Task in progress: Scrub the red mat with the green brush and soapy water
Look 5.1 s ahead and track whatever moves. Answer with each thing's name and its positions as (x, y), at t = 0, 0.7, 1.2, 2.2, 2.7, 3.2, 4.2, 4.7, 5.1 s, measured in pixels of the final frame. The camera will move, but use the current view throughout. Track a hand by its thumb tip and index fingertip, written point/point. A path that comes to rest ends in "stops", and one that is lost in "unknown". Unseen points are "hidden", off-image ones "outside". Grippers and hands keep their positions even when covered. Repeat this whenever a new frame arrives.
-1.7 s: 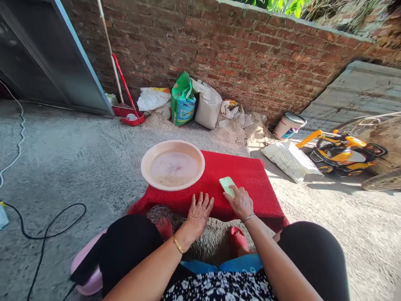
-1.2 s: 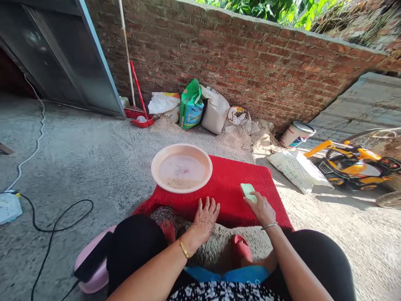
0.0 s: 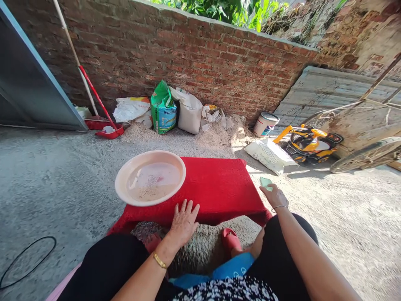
green scrub brush: (266, 184) (258, 183) (225, 174) (259, 187) (261, 191) (252, 190) (231, 187) (204, 196) (185, 199)
left hand: (197, 222)/(199, 205) (202, 216)/(206, 199) (205, 215)/(207, 197) (204, 214)/(207, 197) (208, 218)/(209, 197) (209, 219)/(209, 197) (215, 252)/(214, 250) (202, 245)/(203, 244) (198, 241)/(201, 238)
right hand: (261, 186)/(268, 186) (254, 185)/(258, 183) (224, 180)/(226, 175) (259, 185)/(257, 189) (263, 188)/(260, 193) unknown

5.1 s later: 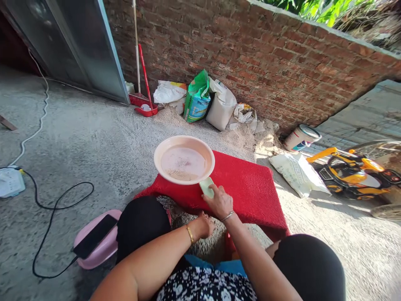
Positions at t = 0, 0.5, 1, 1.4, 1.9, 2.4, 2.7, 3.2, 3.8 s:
green scrub brush: (207, 187) (228, 177) (270, 185) (247, 186) (245, 174) (284, 186) (260, 181) (289, 190) (285, 183)
left hand: (209, 230)/(211, 228) (212, 233)/(213, 233) (213, 233)/(214, 232) (212, 231)/(214, 228) (209, 238)/(212, 234) (211, 235)/(213, 234) (211, 237)/(212, 235) (210, 241)/(213, 237) (207, 240)/(211, 237)
right hand: (206, 195)/(212, 188) (224, 182)/(230, 179) (263, 186)/(270, 186) (246, 192)/(250, 187) (242, 178)/(246, 176) (277, 187)/(284, 188) (255, 187)/(260, 183) (284, 192)/(289, 192) (283, 185)/(288, 185)

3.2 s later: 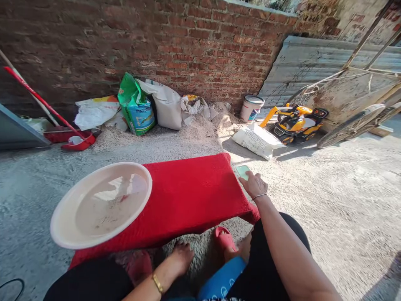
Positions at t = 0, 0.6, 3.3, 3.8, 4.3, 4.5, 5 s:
green scrub brush: (242, 172) (238, 166) (250, 170) (169, 192) (184, 175) (161, 172) (191, 159)
left hand: (188, 268)/(192, 259) (185, 270)/(190, 261) (190, 264)/(193, 262) (196, 256)/(196, 252) (204, 259)/(203, 254) (198, 256)/(198, 249) (200, 259)/(201, 250)
right hand: (239, 177)/(244, 173) (237, 170)/(242, 167) (246, 173)/(253, 173) (167, 202)/(172, 193) (180, 182)/(187, 177) (159, 180)/(165, 175) (185, 164)/(193, 162)

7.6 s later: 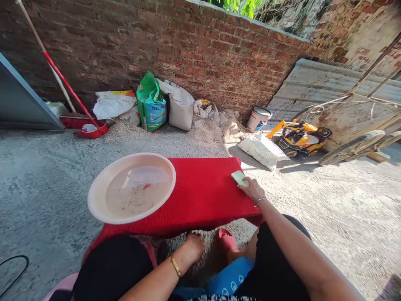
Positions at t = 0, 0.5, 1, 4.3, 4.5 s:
green scrub brush: (240, 179) (227, 170) (218, 169) (240, 195) (223, 202)
left hand: (199, 252)/(202, 252) (204, 258)/(205, 255) (201, 254)/(203, 249) (201, 266)/(204, 261) (202, 266)/(205, 261)
right hand: (238, 185)/(242, 181) (224, 176)/(228, 174) (217, 174)/(221, 171) (239, 203)/(239, 196) (224, 211)/(225, 200)

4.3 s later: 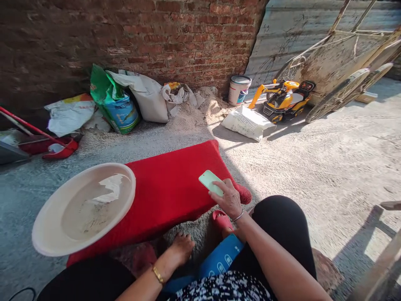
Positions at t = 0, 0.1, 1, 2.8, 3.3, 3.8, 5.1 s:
green scrub brush: (212, 183) (196, 195) (221, 184) (217, 181) (148, 236) (206, 202) (195, 221)
right hand: (211, 192)/(212, 183) (197, 203)/(198, 192) (220, 192)/(222, 185) (211, 188)/(221, 182) (148, 249)/(152, 233) (202, 213)/(211, 202) (203, 226)/(196, 213)

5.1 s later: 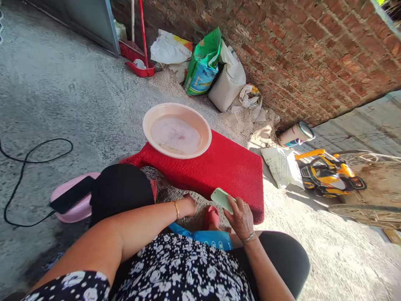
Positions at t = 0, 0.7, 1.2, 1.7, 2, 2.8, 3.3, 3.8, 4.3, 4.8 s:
green scrub brush: (222, 201) (210, 191) (257, 209) (230, 176) (267, 198) (260, 185) (270, 181) (256, 184) (226, 161) (207, 154)
left hand: (193, 214)/(193, 214) (194, 210)/(193, 210) (204, 212)/(203, 214) (206, 178)/(208, 164) (203, 175)/(204, 161) (202, 176)/(203, 161) (205, 176)/(206, 166) (264, 189)/(257, 194) (230, 170)/(225, 156) (210, 159)/(204, 148)
right hand: (227, 209)/(228, 196) (213, 201)/(215, 187) (252, 213)/(260, 208) (228, 182)/(233, 177) (260, 198)/(265, 197) (257, 187)/(260, 185) (278, 182)/(264, 181) (259, 185)/(250, 188) (257, 185)/(253, 183) (258, 187)/(255, 187)

